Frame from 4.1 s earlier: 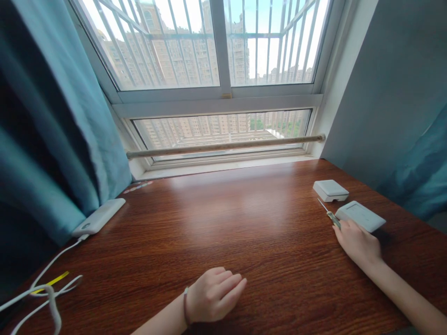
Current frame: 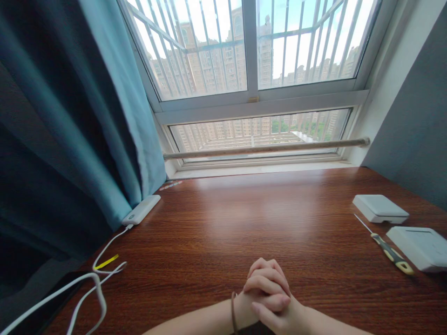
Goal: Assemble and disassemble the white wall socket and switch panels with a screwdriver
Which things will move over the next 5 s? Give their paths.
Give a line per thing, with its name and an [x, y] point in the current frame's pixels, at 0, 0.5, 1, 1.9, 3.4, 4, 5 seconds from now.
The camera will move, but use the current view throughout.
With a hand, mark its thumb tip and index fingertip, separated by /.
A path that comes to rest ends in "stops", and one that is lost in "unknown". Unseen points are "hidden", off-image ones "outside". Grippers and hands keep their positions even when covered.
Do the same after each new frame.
left hand: [263, 278]/[271, 283] [257, 290]/[270, 279] [256, 283]/[270, 271] [262, 280]/[273, 269] [261, 283]/[271, 284] [269, 286]/[274, 290] [276, 283]/[285, 287]
right hand: [256, 310]/[244, 292] [257, 306]/[244, 288] [256, 302]/[244, 289] [256, 300]/[245, 288] [255, 302]/[243, 288] [255, 302]/[244, 288] [255, 295]/[248, 278]

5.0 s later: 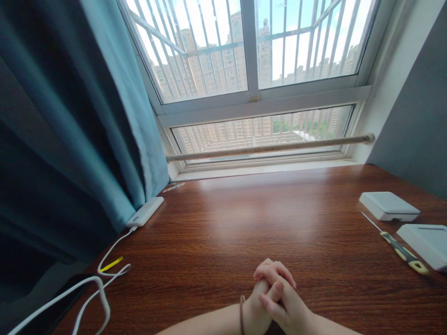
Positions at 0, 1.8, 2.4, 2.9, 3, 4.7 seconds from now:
white wall socket: [427, 245] [427, 245] [427, 245] [427, 245] [427, 245] [446, 248]
yellow and black screwdriver: [397, 247] [397, 247] [380, 227] [380, 229] [380, 230] outside
right hand: [261, 297]/[253, 279] [265, 303]/[259, 252] [373, 237]/[370, 228] [383, 243]/[374, 232] [387, 244]/[375, 231] outside

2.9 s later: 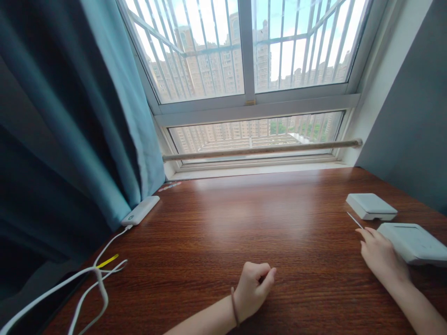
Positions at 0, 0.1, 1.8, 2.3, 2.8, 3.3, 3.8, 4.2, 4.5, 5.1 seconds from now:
white wall socket: [414, 243] [414, 243] [414, 244] [389, 241] [275, 237] [261, 239] [262, 241] [262, 243] stops
yellow and black screwdriver: [362, 228] [362, 228] outside [440, 259] [301, 252] [283, 251] [284, 252] [285, 255] [286, 255] [293, 234]
left hand: [273, 270]/[261, 286] [273, 270]/[261, 286] [426, 276]/[406, 239] unknown
right hand: [365, 241]/[358, 231] [368, 242]/[358, 230] outside/[428, 234] [418, 250]/[405, 230] [289, 249]/[286, 224] [276, 254]/[272, 228] [276, 256]/[272, 231] [277, 259]/[272, 233] [278, 259]/[272, 234] [294, 230]/[294, 228]

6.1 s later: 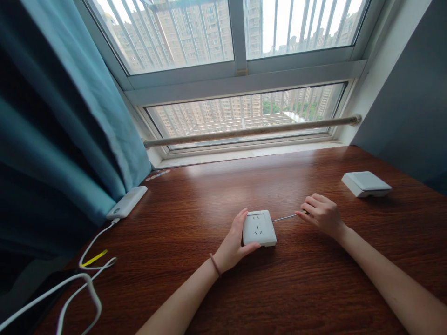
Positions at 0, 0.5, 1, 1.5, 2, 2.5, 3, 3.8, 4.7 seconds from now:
yellow and black screwdriver: [298, 215] [300, 215] [300, 215] [296, 215] [292, 210] [298, 199] [288, 228] [327, 195] [323, 194]
white socket cover frame: hidden hidden hidden hidden hidden [259, 225] [259, 228] [302, 193] [301, 196]
right hand: [298, 212]/[305, 214] [298, 212]/[305, 215] [297, 216]/[305, 215] [293, 215]/[299, 217] [291, 220]/[295, 222] [298, 204]/[298, 202] [275, 236]/[275, 234] [314, 196]/[317, 196] [312, 199]/[315, 197]

